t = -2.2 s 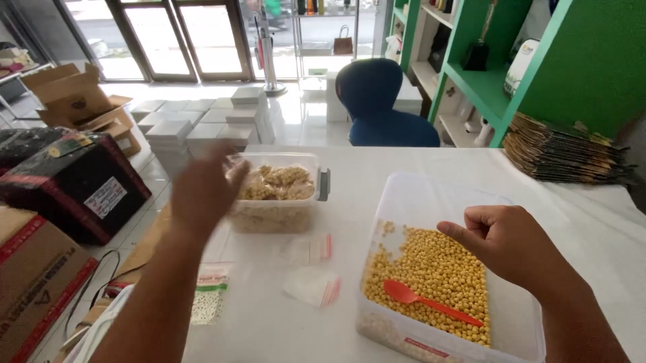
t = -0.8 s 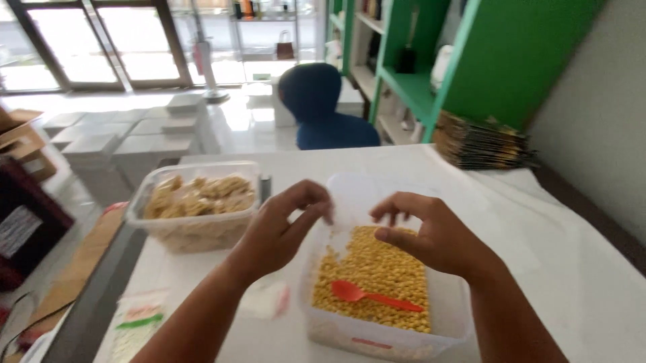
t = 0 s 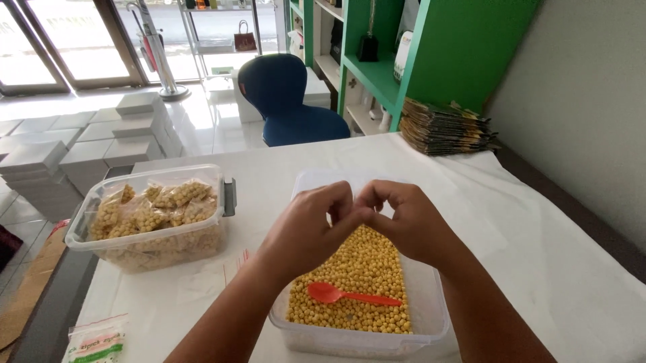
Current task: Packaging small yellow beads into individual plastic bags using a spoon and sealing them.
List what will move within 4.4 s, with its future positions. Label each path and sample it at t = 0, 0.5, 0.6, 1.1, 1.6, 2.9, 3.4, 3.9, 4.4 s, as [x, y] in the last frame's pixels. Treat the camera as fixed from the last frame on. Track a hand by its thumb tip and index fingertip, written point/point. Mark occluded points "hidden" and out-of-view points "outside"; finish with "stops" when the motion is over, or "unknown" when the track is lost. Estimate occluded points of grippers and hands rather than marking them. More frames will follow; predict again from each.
red plastic spoon: [351, 295] [351, 295] [351, 295] [351, 295] [351, 295] [356, 302] [338, 284] [368, 250] [409, 198]
small clear zip bag: [353, 209] [351, 210] [353, 209] [356, 206] [357, 207] [339, 200] [335, 201] [337, 205] [340, 212]
left hand: [366, 205]/[344, 226] [349, 198]/[352, 213] [351, 200]/[352, 214] [356, 213]/[354, 214] [354, 225]/[364, 192] [348, 212]/[342, 188] [344, 213]/[338, 186] [349, 216]/[340, 192] [358, 226]/[349, 201]
right hand: [348, 211]/[355, 218] [351, 207]/[355, 217] [352, 206]/[356, 215] [352, 211]/[363, 216] [359, 213]/[360, 204] [376, 306]/[376, 300] [351, 279]/[347, 285] [372, 241]/[377, 245] [423, 192]/[434, 206]

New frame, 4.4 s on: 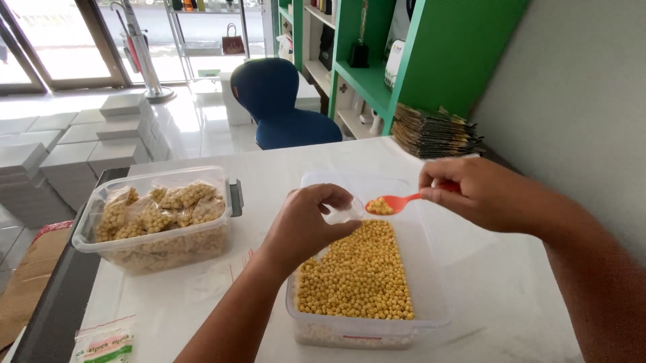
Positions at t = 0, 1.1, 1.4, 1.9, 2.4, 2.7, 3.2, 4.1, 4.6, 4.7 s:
red plastic spoon: [410, 198] [368, 264] [351, 302] [382, 253] [407, 191] [401, 190] [401, 192] [359, 306] [400, 226] [408, 210]
small clear zip bag: [345, 212] [342, 200] [339, 200] [346, 207] [348, 215] [346, 216] [346, 216] [344, 203] [346, 218] [344, 219]
left hand: [363, 225]/[354, 201] [351, 199]/[343, 185] [354, 209]/[343, 187] [356, 224]/[351, 195] [365, 227]/[355, 206] [366, 229]/[356, 203] [364, 228]/[356, 206] [352, 208]/[348, 190] [356, 227]/[353, 206] [356, 231]/[354, 208]
right hand: [422, 193]/[433, 205] [377, 252]/[374, 260] [358, 292]/[356, 295] [388, 243]/[389, 253] [415, 187]/[420, 200] [406, 188]/[412, 197] [405, 190]/[417, 198] [360, 297]/[367, 298] [409, 219]/[407, 225] [414, 207]/[420, 216]

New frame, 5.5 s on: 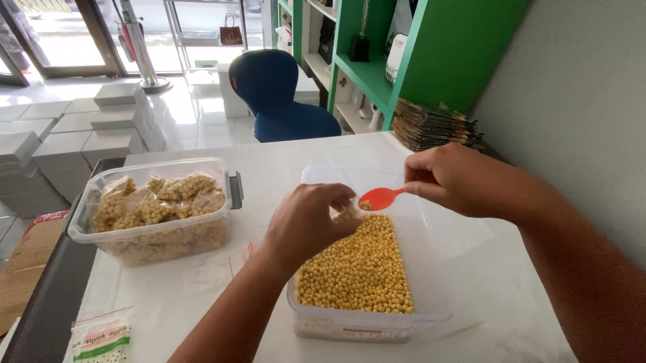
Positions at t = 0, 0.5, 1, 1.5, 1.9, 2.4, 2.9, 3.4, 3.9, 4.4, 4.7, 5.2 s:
red plastic spoon: [400, 191] [401, 189] [388, 242] [360, 291] stops
small clear zip bag: [346, 213] [349, 212] [346, 205] [341, 223] [349, 215] [357, 206] [357, 213] [353, 210] [330, 184] hidden hidden hidden
left hand: [359, 222]/[354, 197] [362, 223]/[354, 196] [356, 210]/[349, 184] [359, 213]/[344, 209] [364, 207]/[348, 193] [348, 195]/[348, 198] [355, 201]/[357, 200] [347, 194]/[346, 196] [333, 184]/[315, 148] [128, 188]/[97, 168] [229, 335]/[230, 310] [202, 261]/[202, 270]
right hand: [413, 189]/[407, 194] [410, 185]/[416, 194] [394, 228]/[402, 233] [337, 234]/[359, 222] [347, 213]/[354, 212] [367, 194]/[371, 200] [359, 202]/[359, 204] [367, 197]/[371, 208] [362, 208]/[392, 226] [348, 228]/[392, 228] stops

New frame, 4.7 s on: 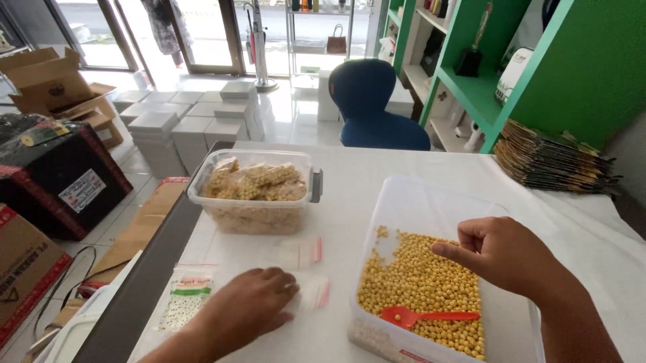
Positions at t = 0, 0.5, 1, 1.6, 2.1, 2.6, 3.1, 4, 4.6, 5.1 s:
small clear zip bag: hidden [272, 247] [448, 218] [457, 226] [452, 221] [451, 223] [452, 225] [452, 212] [447, 199] [440, 203]
left hand: [292, 315]/[297, 292] [286, 239]/[285, 246] [444, 214]/[450, 214] [456, 232]/[441, 244] [462, 216]/[445, 235] [453, 226]/[441, 233] [449, 226]/[442, 238] [457, 225]/[464, 199] [455, 213]/[458, 188] [451, 212]/[447, 196]
right hand: [431, 248]/[484, 258] [429, 248]/[484, 258] [460, 221]/[462, 228] [456, 220]/[457, 229] [445, 227]/[451, 237] [447, 223]/[450, 236] [451, 222]/[459, 234] [450, 210]/[471, 222] [440, 194]/[463, 214] [476, 195]/[477, 217]

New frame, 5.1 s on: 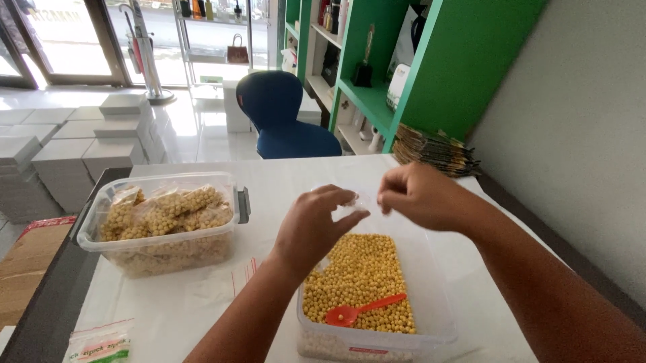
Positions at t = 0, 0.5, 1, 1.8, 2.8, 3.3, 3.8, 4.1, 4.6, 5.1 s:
red plastic spoon: [364, 308] [361, 312] [376, 264] [356, 310] [411, 210] [410, 210] [373, 268] [358, 316] [386, 274] [414, 213]
small clear zip bag: [353, 207] [355, 216] [353, 211] [358, 213] [354, 227] [356, 227] [353, 209] [355, 206] [355, 214] [354, 227]
left hand: [363, 213]/[358, 199] [368, 225]/[362, 212] [369, 220]/[358, 205] [369, 223]/[365, 197] [367, 239]/[366, 216] [368, 238]/[365, 217] [361, 216]/[353, 200] [366, 212]/[360, 199] [365, 214]/[360, 207] [368, 237]/[363, 217]
right hand: [380, 195]/[384, 214] [373, 311]/[375, 307] [387, 266]/[382, 263] [360, 305]/[361, 309] [419, 208]/[417, 214] [419, 212]/[419, 216] [378, 260]/[384, 271] [369, 309]/[370, 314] [394, 268]/[396, 272] [426, 210]/[424, 220]

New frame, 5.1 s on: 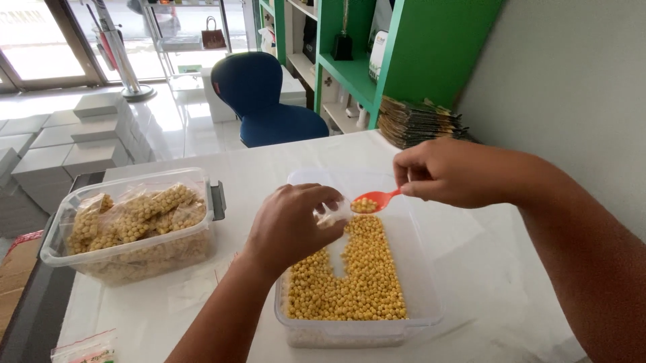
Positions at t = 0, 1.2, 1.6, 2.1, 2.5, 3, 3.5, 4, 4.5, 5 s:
red plastic spoon: [394, 194] [346, 291] [388, 226] [398, 189] [392, 191] [382, 188] [354, 300] [339, 298] stops
small clear zip bag: [333, 214] [335, 200] [335, 201] [337, 212] [336, 214] [338, 213] [335, 204] [339, 203] [338, 206] [341, 210]
left hand: [348, 223]/[342, 202] [347, 202]/[340, 185] [346, 211]/[341, 191] [353, 219]/[349, 198] [353, 221]/[350, 200] [352, 219]/[351, 202] [343, 200]/[337, 189] [348, 197]/[335, 189] [337, 185]/[335, 185] [340, 193]/[338, 196]
right hand: [406, 189]/[406, 199] [356, 280]/[359, 285] [399, 222]/[405, 229] [405, 186]/[421, 197] [397, 189]/[412, 199] [394, 187]/[417, 193] [356, 293]/[357, 295] [346, 185]/[353, 191] [356, 188]/[356, 196] [345, 197]/[352, 202]

